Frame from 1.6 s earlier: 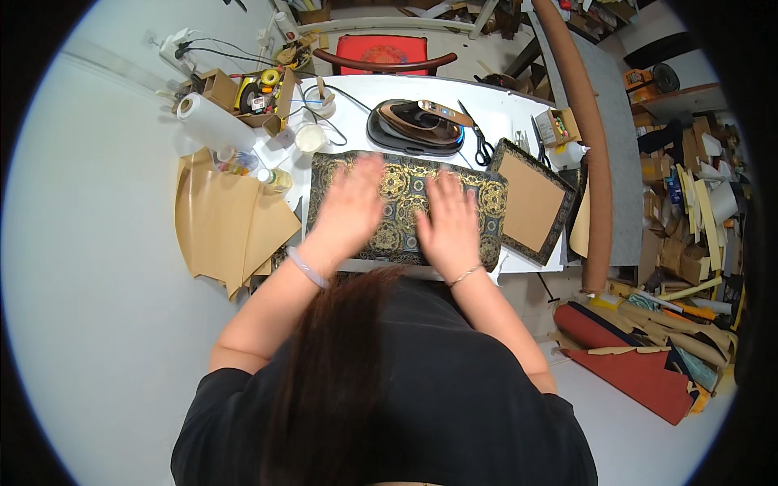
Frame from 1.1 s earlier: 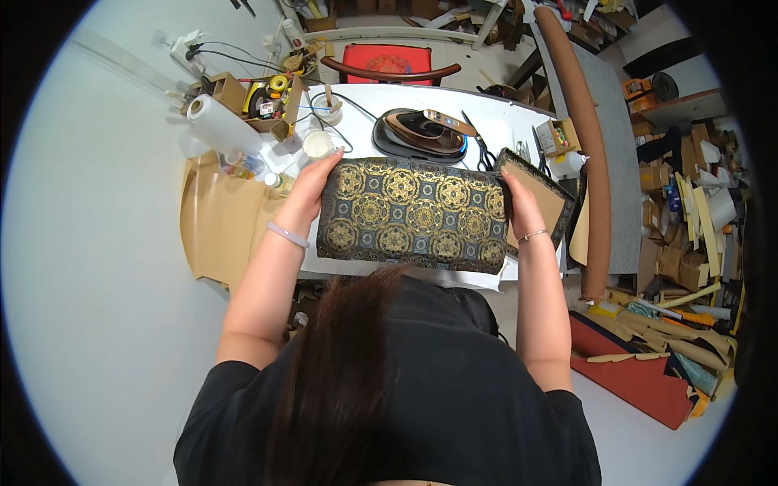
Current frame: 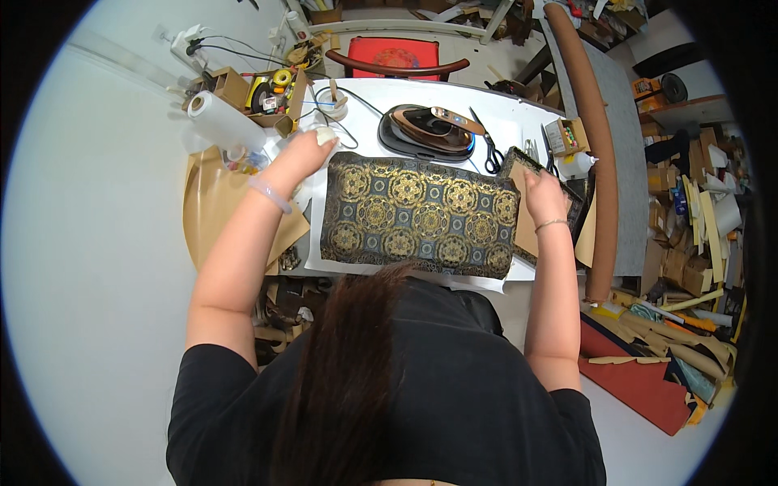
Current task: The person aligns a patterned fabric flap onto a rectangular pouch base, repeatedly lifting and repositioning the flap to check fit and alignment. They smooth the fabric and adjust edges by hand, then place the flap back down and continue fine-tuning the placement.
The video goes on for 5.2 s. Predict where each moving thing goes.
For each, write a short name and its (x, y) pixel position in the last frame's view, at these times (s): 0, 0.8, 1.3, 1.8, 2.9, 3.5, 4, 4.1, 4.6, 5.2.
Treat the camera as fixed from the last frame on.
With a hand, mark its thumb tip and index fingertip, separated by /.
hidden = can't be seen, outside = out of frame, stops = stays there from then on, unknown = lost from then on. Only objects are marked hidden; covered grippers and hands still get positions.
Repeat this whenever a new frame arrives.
black and gold patterned fabric piece: (419, 216) (416, 212) (417, 213) (424, 219) (413, 224) (406, 232) (406, 232) (406, 232) (411, 233) (407, 239)
fabric-edged cardboard box lid: (535, 213) (535, 213) (535, 213) (543, 215) (543, 211) (447, 149) (409, 175) (413, 175) (425, 167) (419, 187)
left hand: (336, 145)/(325, 140) (394, 198)/(395, 160) (410, 186)/(415, 163) (355, 161)/(350, 135) (400, 205)/(405, 175) (343, 124)/(341, 107) (329, 147)/(349, 149) (316, 153)/(343, 154) (308, 162)/(349, 159) (293, 185)/(331, 182)
right hand: (524, 170)/(535, 171) (433, 201)/(443, 169) (429, 186)/(433, 168) (551, 203)/(555, 203) (578, 251)/(585, 247) (537, 152)/(521, 122) (475, 177)/(471, 155) (486, 173)/(483, 155) (510, 161)/(491, 158) (519, 191)/(495, 176)

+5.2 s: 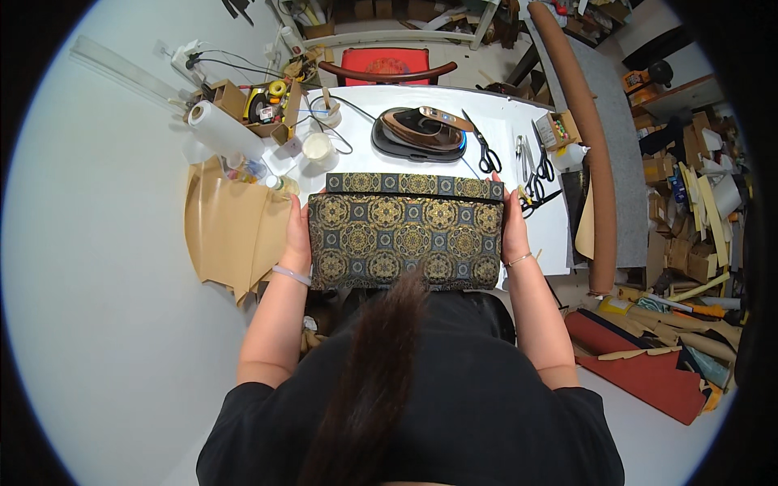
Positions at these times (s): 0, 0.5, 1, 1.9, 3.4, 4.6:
left hand: (291, 193)/(329, 189) (319, 209)/(347, 202) (320, 202)/(352, 198) (322, 209)/(357, 206) (326, 213)/(357, 210) (330, 214)/(359, 215)
right hand: (515, 187)/(491, 174) (500, 210)/(480, 207) (502, 209)/(484, 202) (496, 222)/(485, 214) (489, 219)/(482, 213) (484, 213)/(479, 206)

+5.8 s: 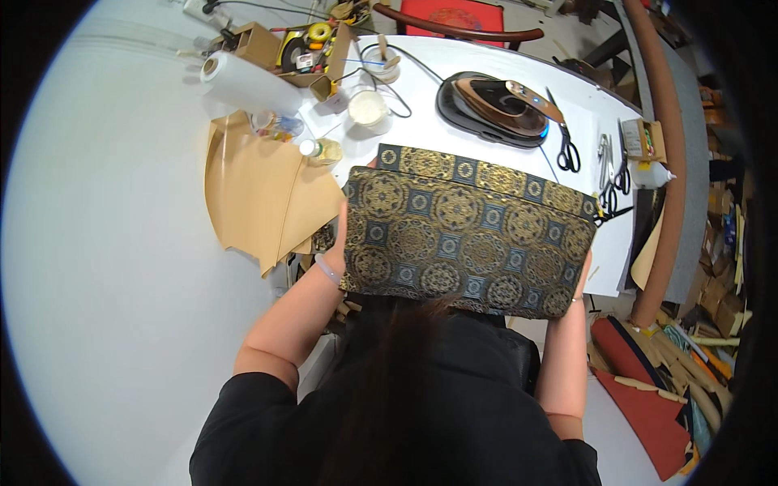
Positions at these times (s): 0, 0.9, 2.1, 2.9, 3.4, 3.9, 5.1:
black and gold patterned fabric piece: (467, 243) (467, 242) (463, 248) (458, 232) (445, 233) stops
fabric-edged cardboard box lid: (486, 176) (489, 160) (486, 104) stops
left hand: (374, 186)/(404, 176) (380, 162)/(401, 145) (393, 129)/(397, 169) (393, 147)/(393, 124) (384, 147)/(380, 123) (391, 170)/(401, 165) (393, 168)/(402, 166)
right hand: (577, 232)/(560, 219) (587, 215)/(574, 199) (534, 139)/(523, 156) (508, 183)/(521, 159) (428, 177)/(440, 166) (430, 182)/(449, 169) (443, 185)/(451, 165)

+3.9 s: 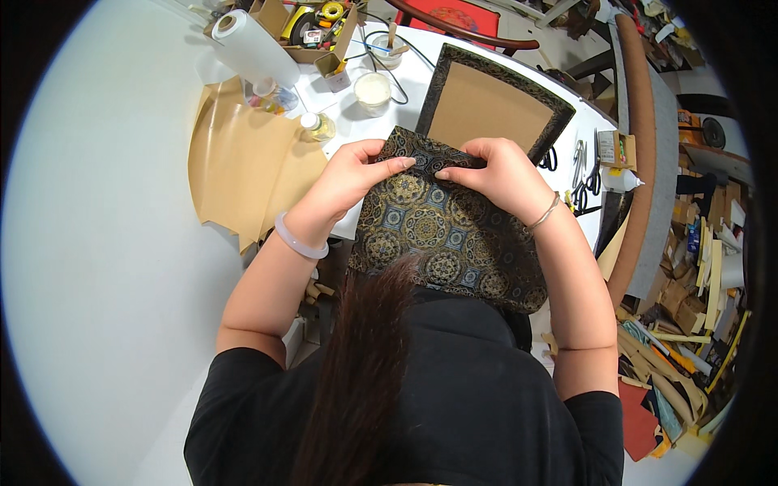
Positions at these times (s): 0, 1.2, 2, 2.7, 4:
right hand: (444, 177)/(458, 166) (455, 180)/(460, 162) (463, 173)/(476, 161) (460, 166)/(474, 155) (450, 168)/(456, 170)

